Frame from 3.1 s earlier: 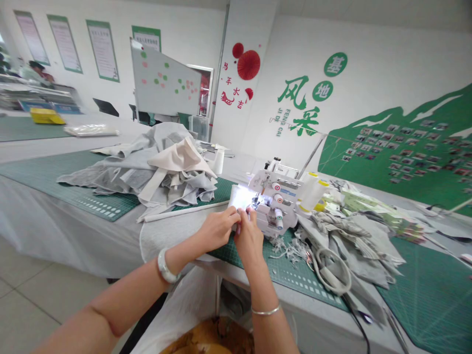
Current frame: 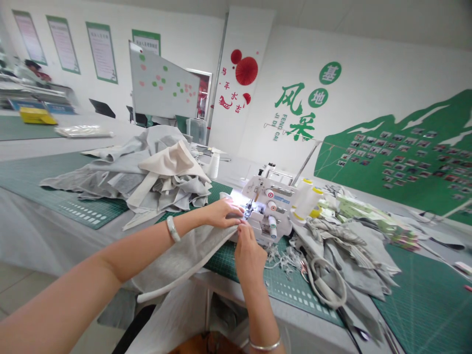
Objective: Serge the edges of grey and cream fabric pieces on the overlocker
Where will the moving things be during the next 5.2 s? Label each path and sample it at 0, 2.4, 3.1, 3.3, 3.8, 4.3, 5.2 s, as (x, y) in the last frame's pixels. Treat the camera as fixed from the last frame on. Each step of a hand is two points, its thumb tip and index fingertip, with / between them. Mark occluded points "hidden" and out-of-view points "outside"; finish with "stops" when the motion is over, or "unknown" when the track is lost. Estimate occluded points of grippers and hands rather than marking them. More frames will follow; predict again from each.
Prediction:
grey fabric piece with cream edging: (190, 252) (204, 247) (196, 262) (197, 262) (199, 258) (199, 258) (199, 264)
left hand: (240, 224)/(246, 221) (257, 188)/(254, 188) (242, 226)/(246, 224) (243, 227)/(246, 222) (242, 227)/(245, 220) (242, 228)/(246, 219) (241, 228)/(246, 226)
right hand: (242, 233)/(238, 227) (243, 238)/(239, 226) (240, 239)/(238, 233) (240, 243)/(237, 236) (239, 244)/(234, 240) (240, 246)/(235, 240) (240, 234)/(244, 238)

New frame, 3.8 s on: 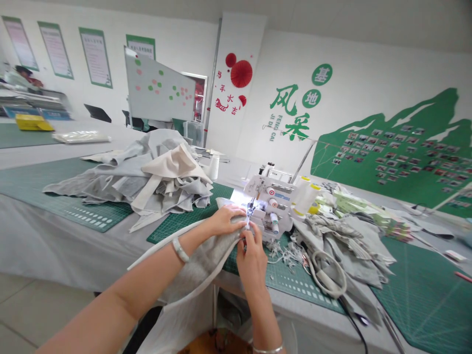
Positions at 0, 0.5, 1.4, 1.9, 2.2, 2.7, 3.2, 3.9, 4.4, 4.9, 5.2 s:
grey fabric piece with cream edging: (206, 256) (207, 255) (207, 261) (208, 263) (208, 263) (209, 265) (210, 266) (211, 266) stops
left hand: (246, 224)/(249, 217) (246, 225)/(250, 217) (246, 225)/(250, 223) (246, 227)/(249, 229) (246, 227)/(251, 227) (240, 229)/(248, 229) (241, 230)/(251, 227) stops
right hand: (244, 240)/(239, 237) (245, 242)/(240, 237) (245, 231)/(249, 234) (245, 239)/(246, 237) (245, 240)/(244, 234) (238, 238)/(239, 243) (243, 244)/(241, 242) (238, 240)/(238, 250) (237, 242)/(238, 254) (235, 241)/(237, 249) (235, 244)/(234, 247)

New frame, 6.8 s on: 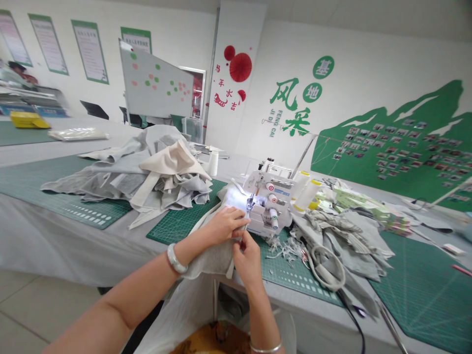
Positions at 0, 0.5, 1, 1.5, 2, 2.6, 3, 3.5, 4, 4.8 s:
grey fabric piece with cream edging: (219, 252) (219, 249) (217, 212) (219, 208) (219, 206) (220, 205) (220, 204) (222, 202) (224, 197) (226, 194)
left hand: (242, 232)/(249, 223) (241, 231)/(250, 224) (240, 231)/(249, 224) (240, 232)/(249, 225) (241, 232)/(248, 225) (243, 232)/(248, 224) (238, 228)/(248, 222) (238, 224)/(246, 221) (234, 215)/(247, 217) (230, 209)/(242, 210)
right hand: (237, 245)/(231, 240) (235, 243)/(230, 242) (234, 241)/(230, 241) (235, 245)/(230, 242) (234, 245)/(231, 241) (234, 242)/(230, 240) (238, 238)/(235, 234) (237, 233)/(235, 228) (241, 236)/(241, 222) (239, 234)/(241, 218)

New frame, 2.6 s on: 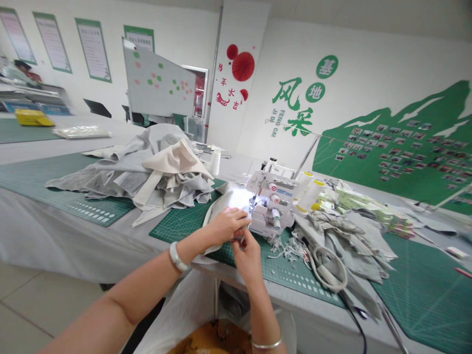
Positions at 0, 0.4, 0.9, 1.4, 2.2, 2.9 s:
grey fabric piece with cream edging: (223, 205) (223, 203) (225, 202) (227, 197) (228, 193) (229, 190)
left hand: (245, 231)/(251, 224) (240, 227)/(250, 222) (241, 224)/(248, 221) (237, 214)/(249, 217) (233, 209)/(244, 210) (234, 206)/(242, 208)
right hand: (236, 241)/(233, 240) (240, 237)/(237, 234) (239, 233)/(238, 228) (243, 235)/(243, 221) (241, 233)/(243, 218) (241, 232)/(244, 213)

